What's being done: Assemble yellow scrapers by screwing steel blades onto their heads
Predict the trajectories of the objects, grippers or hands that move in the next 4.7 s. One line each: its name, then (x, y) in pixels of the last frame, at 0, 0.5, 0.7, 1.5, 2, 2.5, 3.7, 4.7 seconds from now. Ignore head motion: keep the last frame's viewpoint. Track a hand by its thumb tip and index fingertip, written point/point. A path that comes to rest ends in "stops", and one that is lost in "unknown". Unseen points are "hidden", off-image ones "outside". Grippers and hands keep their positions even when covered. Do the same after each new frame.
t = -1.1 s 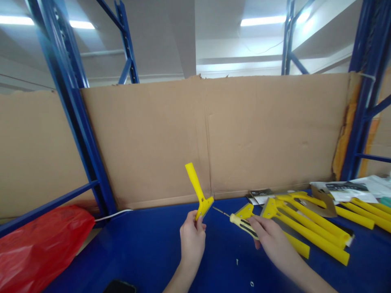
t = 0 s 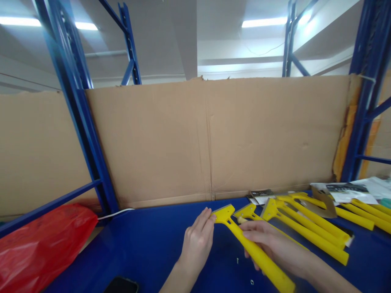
yellow scraper: (247, 243) (246, 231) (245, 233) (244, 232) (239, 245) (237, 248) (239, 248) (244, 244)
left hand: (210, 222)/(216, 217) (245, 267)/(242, 262) (251, 282)/(248, 272) outside (214, 218)/(215, 219) (217, 218)/(211, 214) (216, 217)/(217, 218) (218, 229)/(225, 209)
right hand: (243, 224)/(239, 228) (245, 221)/(241, 219) (242, 221)/(239, 219) (237, 225)/(235, 222) (233, 238)/(228, 231) (234, 244)/(225, 235) (231, 244)/(223, 234) (235, 235)/(228, 225)

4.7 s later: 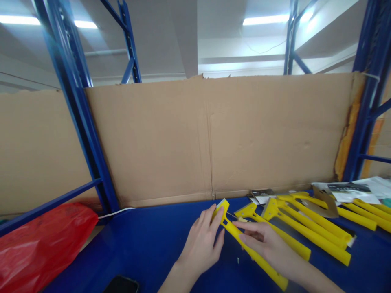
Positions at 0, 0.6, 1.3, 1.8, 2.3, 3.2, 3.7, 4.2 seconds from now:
yellow scraper: (244, 243) (246, 246) (207, 204) (208, 205) (218, 210) (223, 211) (224, 211) (220, 213)
small metal screw: (238, 260) (238, 260) (238, 260) (238, 239) (235, 235) (235, 233) hidden hidden
left hand: (218, 229)/(225, 208) (210, 226)/(223, 213) (220, 226)/(219, 218) (225, 229)/(223, 222) (234, 236)/(233, 231) (240, 240)/(237, 235) (240, 240)/(237, 235) (239, 244)/(238, 235)
right hand: (235, 234)/(229, 225) (237, 234)/(227, 227) (241, 260)/(233, 263) (239, 238)/(239, 246) (232, 234)/(235, 236) (238, 230)/(238, 238) (238, 230)/(241, 228) (235, 232)/(236, 235)

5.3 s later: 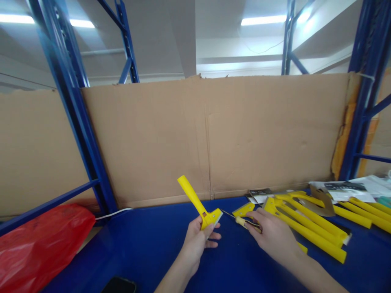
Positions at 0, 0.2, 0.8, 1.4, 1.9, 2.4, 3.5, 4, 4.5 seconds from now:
yellow scraper: (198, 204) (191, 204) (186, 204) (188, 203) (193, 202) (194, 202) (196, 202) stops
yellow and black screwdriver: (245, 223) (245, 224) (237, 213) (234, 218) (235, 222) (236, 222) (237, 224) (238, 224) (238, 219)
left hand: (215, 222)/(214, 216) (207, 219)/(207, 214) (203, 216)/(202, 212) (203, 218)/(203, 213) (207, 221)/(206, 215) stops
right hand: (247, 221)/(245, 220) (260, 234)/(253, 225) (250, 217)/(243, 211) (246, 224)/(239, 216) (247, 224)/(241, 215) (245, 227)/(240, 220) (249, 220)/(246, 216) (249, 218)/(247, 214) (250, 218)/(249, 205)

